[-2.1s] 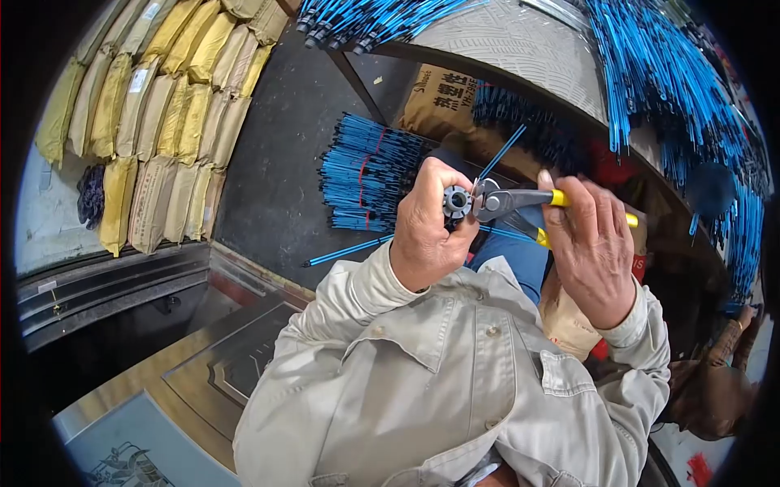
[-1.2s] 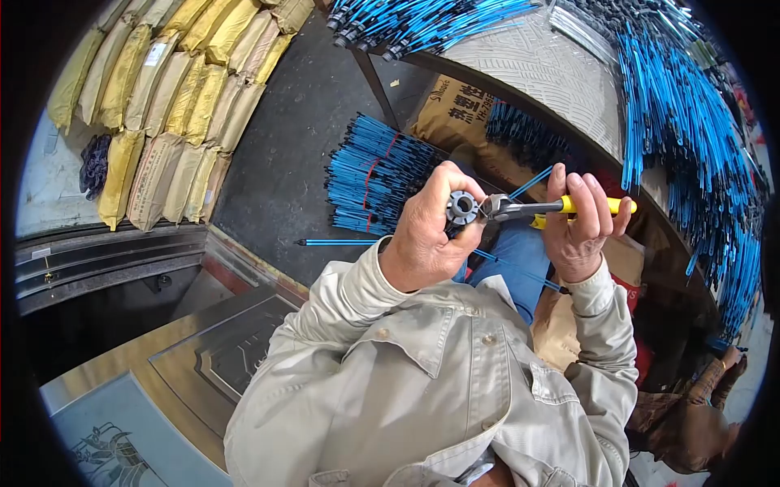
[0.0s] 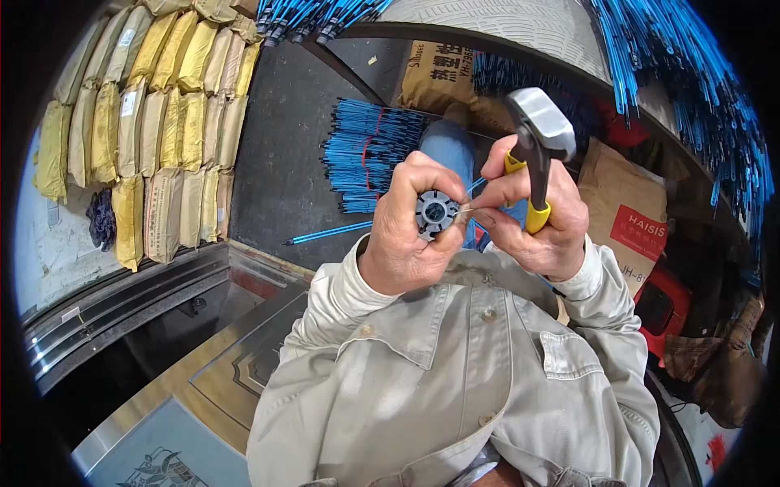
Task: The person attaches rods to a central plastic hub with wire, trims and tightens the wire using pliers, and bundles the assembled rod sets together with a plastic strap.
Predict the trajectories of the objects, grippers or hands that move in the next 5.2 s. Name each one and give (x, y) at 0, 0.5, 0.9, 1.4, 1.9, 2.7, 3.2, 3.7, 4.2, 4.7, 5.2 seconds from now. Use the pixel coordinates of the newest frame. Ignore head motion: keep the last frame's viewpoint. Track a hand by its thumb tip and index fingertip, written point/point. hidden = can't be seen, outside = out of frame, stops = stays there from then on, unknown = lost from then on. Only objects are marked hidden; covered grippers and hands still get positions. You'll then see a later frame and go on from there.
yellow-handled pliers: (535, 164) (497, 125) (520, 161) (503, 151) (551, 232) (511, 225) (521, 219) (527, 224) (511, 189) (499, 138) (545, 153)
blue rod assembly with grey hub: (439, 217) (441, 216) (403, 187) (404, 185) (442, 226) (425, 210) (439, 204) (443, 205) (443, 187) (465, 187) (482, 210)
left hand: (465, 215)/(452, 189) (467, 208)/(449, 188) (435, 182)/(413, 160) (433, 180)/(407, 155) (461, 225)/(473, 188) (469, 268)/(473, 189) (479, 267)/(484, 178) (478, 267)/(491, 188) (494, 228)/(475, 157) (507, 244)/(454, 91) (327, 259)/(308, 198)
right hand: (480, 214)/(483, 201) (484, 197)/(478, 176) (523, 127)/(516, 120) (514, 122)/(500, 112) (576, 292)/(593, 255) (541, 282)/(532, 211) (550, 241)/(545, 185) (568, 264)/(541, 225) (523, 203)/(526, 185) (471, 184)/(469, 157) (502, 203)/(499, 178)

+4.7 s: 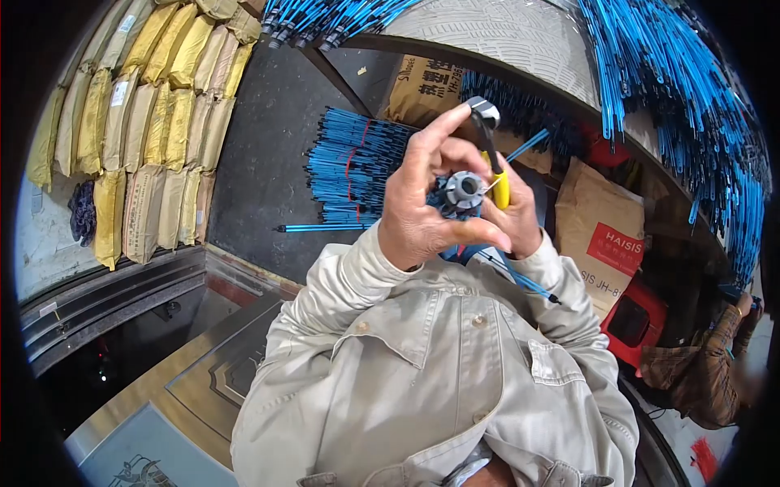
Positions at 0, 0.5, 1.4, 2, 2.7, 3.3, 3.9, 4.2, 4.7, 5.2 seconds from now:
yellow-handled pliers: (492, 158) (534, 174) (485, 158) (449, 185) (508, 145) (546, 195) (485, 128) (498, 200) (504, 205) (497, 186)
blue rod assembly with grey hub: (459, 205) (471, 227) (440, 208) (400, 252) (430, 225) (435, 221) (435, 221) (419, 199) (424, 214) (422, 213)
left hand: (501, 260)/(460, 113) (316, 269)/(298, 206) (481, 247)/(418, 141) (438, 248)/(426, 206) (464, 228)/(451, 204) (472, 230)/(457, 203) (465, 228)/(452, 207) (454, 207)/(439, 184) (456, 224)/(448, 199) (457, 218)/(445, 198)
right hand: (463, 201)/(462, 175) (490, 220)/(489, 196) (450, 203)/(450, 186) (420, 233)/(419, 221) (460, 219)/(463, 201) (473, 230)/(476, 218) (463, 205)/(461, 196) (531, 209)/(521, 179) (554, 216)/(529, 175) (506, 160)/(506, 151)

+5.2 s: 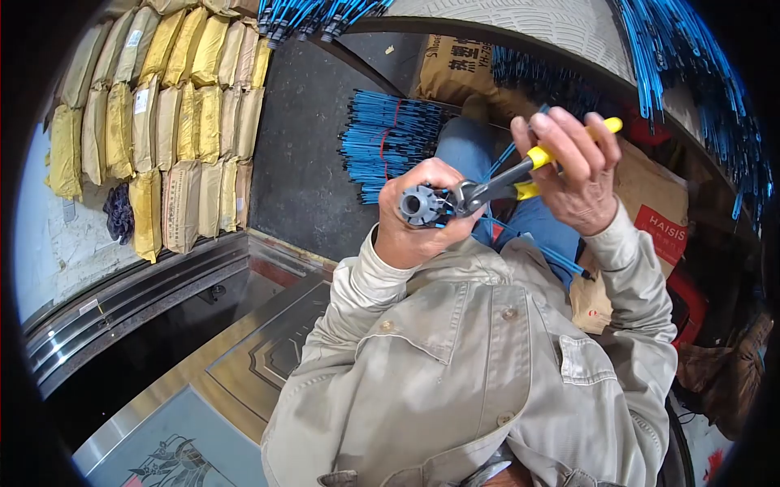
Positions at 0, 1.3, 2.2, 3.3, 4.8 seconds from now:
yellow-handled pliers: (518, 177) (534, 261) (634, 269) (546, 224) (539, 249)
blue rod assembly with grey hub: (435, 208) (447, 223) (459, 230) (459, 235) (463, 227)
left hand: (475, 212)/(459, 192) (473, 282)/(485, 203) (491, 286)/(500, 202) (495, 283)/(496, 205) (493, 285)/(502, 210)
right hand: (529, 146)/(525, 137) (579, 262)/(573, 222) (631, 349)/(615, 328) (591, 234)/(570, 187) (594, 304)/(559, 265)

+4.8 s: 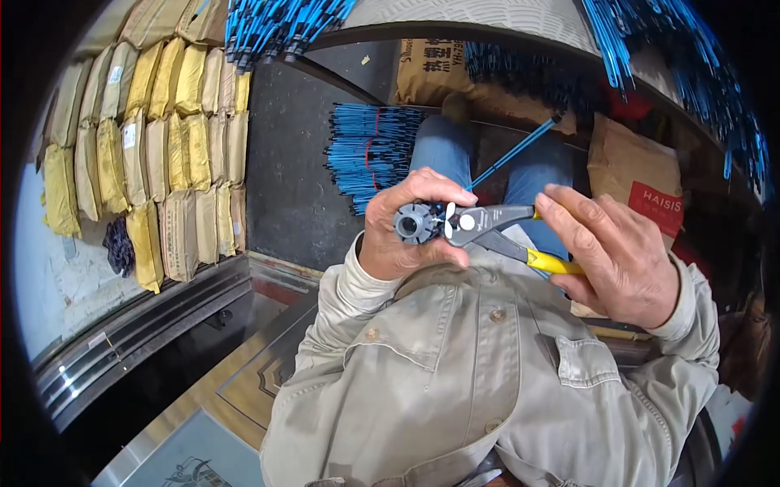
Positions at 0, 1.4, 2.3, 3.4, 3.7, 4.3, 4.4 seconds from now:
yellow-handled pliers: (512, 234) (500, 197) (517, 214) (543, 225) (533, 234) (488, 55) outside
blue rod assembly with grey hub: (430, 222) (420, 214) (415, 226) (431, 246) (429, 253) (360, 205) (335, 198)
left hand: (468, 276)/(468, 199) (473, 253)/(449, 181) (459, 265)/(437, 199) (436, 308)/(462, 216) (439, 303)/(456, 232) (299, 206)/(326, 146) (230, 198)/(264, 150)
right hand: (576, 283)/(538, 249) (557, 205)/(542, 176) (541, 264)/(554, 229) (577, 265)/(582, 227) (575, 272)/(572, 237) (512, 89)/(520, 57) (504, 5)/outside

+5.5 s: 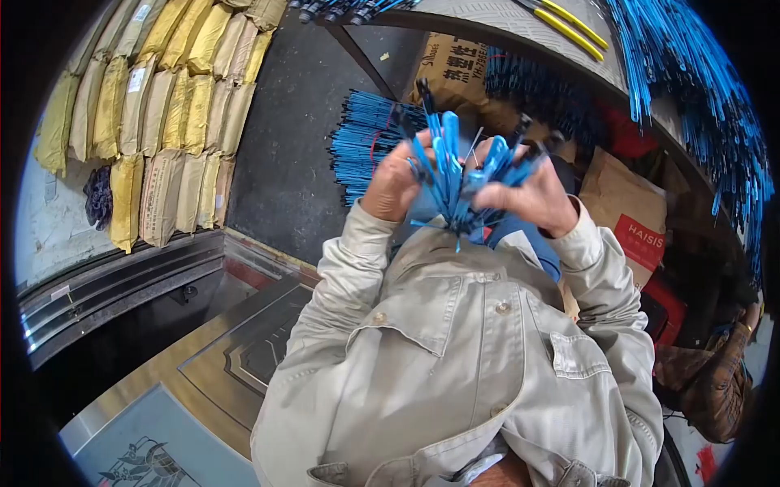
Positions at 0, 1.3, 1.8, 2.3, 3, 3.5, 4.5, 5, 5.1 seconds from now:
blue rod assembly with grey hub: (463, 180) (482, 245) (479, 206) (475, 191) (453, 152) (486, 232) (522, 258) (518, 250) (515, 250)
grey slotted plastic hub: hidden hidden hidden hidden outside (507, 173) (519, 242) (517, 231) (514, 233)
left hand: (416, 145)/(441, 138) (466, 229)/(459, 236) (472, 239)/(459, 220) (458, 210)/(476, 186) (437, 167)/(460, 149) (470, 249)/(482, 226) (508, 255)/(515, 233) (501, 254)/(496, 226) (501, 256)/(497, 228)
right hand: (495, 195)/(479, 189) (487, 234)/(499, 231) (480, 218)/(489, 186) (571, 1)/(529, 13) outside (539, 168)/(510, 153) (537, 250)/(522, 209) (527, 228)/(517, 223) (525, 228)/(513, 221)

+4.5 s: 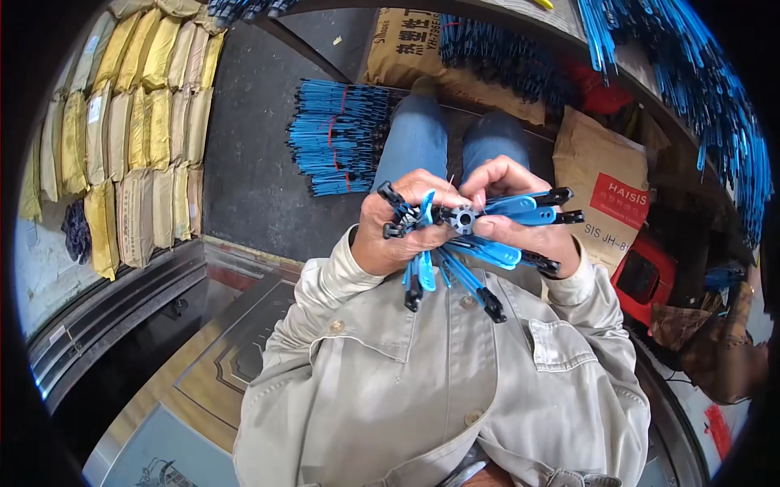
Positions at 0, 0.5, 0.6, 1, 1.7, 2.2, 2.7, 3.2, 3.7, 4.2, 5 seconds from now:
blue rod assembly with grey hub: (469, 237) (462, 229) (460, 229) (451, 221) (460, 221) (456, 251) (452, 260) (453, 262) (460, 171) (458, 182) (476, 183)
grey slotted plastic hub: (463, 219) (459, 207) (456, 209) (445, 196) (460, 200) (457, 234) (454, 242) (449, 249) (463, 162) (460, 172) (473, 189)
left hand: (455, 234)/(460, 209) (445, 235)/(435, 204) (445, 237)/(436, 206) (437, 217)/(427, 188) (441, 219)/(440, 178) (422, 228)/(420, 223) (428, 256)/(419, 234) (428, 249)/(424, 230) (368, 113)/(379, 104) (431, 212)/(408, 166) (457, 205)/(464, 168)
right hand: (482, 227)/(464, 181) (469, 202)/(459, 198) (466, 203)/(453, 196) (459, 221)/(450, 172) (459, 224)/(465, 188) (462, 260)/(462, 218) (461, 269)/(460, 228) (463, 268)/(460, 226) (461, 183)/(468, 164) (451, 190)/(474, 166) (463, 216)/(489, 185)

